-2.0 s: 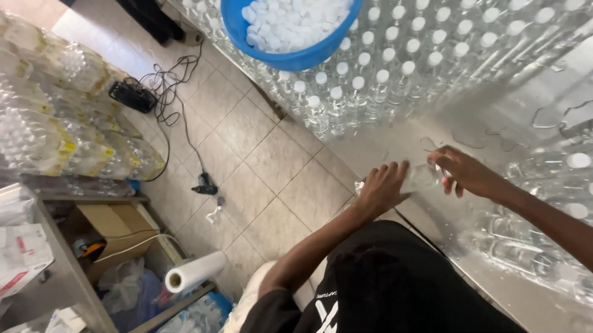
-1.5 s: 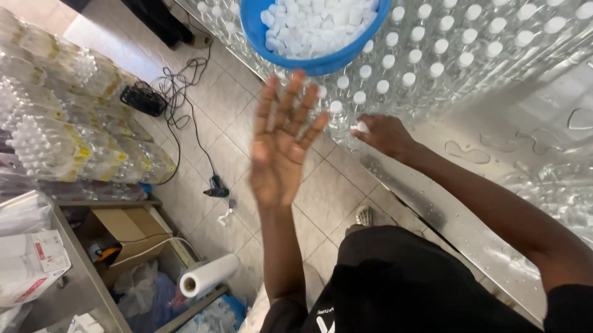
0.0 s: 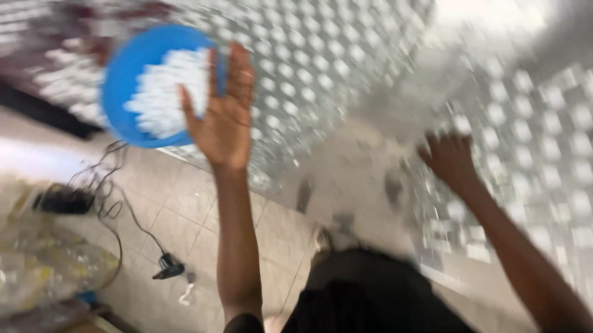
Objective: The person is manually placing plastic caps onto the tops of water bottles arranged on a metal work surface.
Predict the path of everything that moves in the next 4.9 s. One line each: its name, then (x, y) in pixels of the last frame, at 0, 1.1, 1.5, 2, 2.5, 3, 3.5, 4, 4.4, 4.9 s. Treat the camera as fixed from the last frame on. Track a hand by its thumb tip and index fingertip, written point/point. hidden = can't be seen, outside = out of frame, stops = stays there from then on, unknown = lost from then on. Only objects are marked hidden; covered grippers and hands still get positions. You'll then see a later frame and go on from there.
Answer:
clear water bottle with white cap: hidden (394, 177) (386, 179) (371, 184) (353, 181) (350, 180) (342, 180) (332, 220) (319, 227) (340, 207)
left hand: (182, 87)/(213, 47) outside (335, 93)/(339, 74) (385, 203)/(392, 170) (365, 178)/(365, 170) (365, 178)/(362, 169) (356, 186)/(352, 165) (335, 239)/(348, 195) (311, 245)/(343, 229) (342, 222)/(351, 207)
right hand: (420, 148)/(428, 134) (398, 173)/(405, 157) (388, 181)/(390, 165) (383, 151)/(374, 139) (405, 163)/(400, 153) (400, 178)/(394, 167) (382, 138)/(378, 112) (356, 187)/(366, 189) (365, 212)/(347, 194) (372, 163)/(372, 181)

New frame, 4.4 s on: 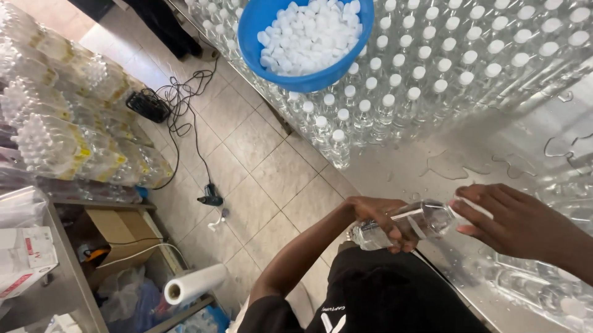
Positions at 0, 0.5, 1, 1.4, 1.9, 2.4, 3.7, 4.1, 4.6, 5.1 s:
clear water bottle with white cap: (406, 225) (421, 214) (402, 180) (365, 148) (361, 152) stops
clear water bottle with white cap: hidden hidden hidden hidden hidden hidden (492, 210) (459, 220) (450, 207) (471, 221)
left hand: (396, 239)/(433, 238) (426, 230)/(435, 219) (403, 200)/(389, 158) (347, 165)/(318, 148) (354, 160)/(331, 152) (353, 172)/(319, 163) (499, 225)/(514, 182) (478, 216)/(478, 214) (469, 202)/(467, 205) (497, 228)/(489, 214)
right hand: (462, 231)/(455, 205) (479, 185)/(463, 202) (409, 164)/(420, 159) (363, 139)/(372, 130) (360, 159)/(371, 130) (383, 166)/(400, 135) (529, 204)/(522, 184) (533, 199)/(539, 175) (514, 218)/(508, 195) (529, 197)/(512, 181)

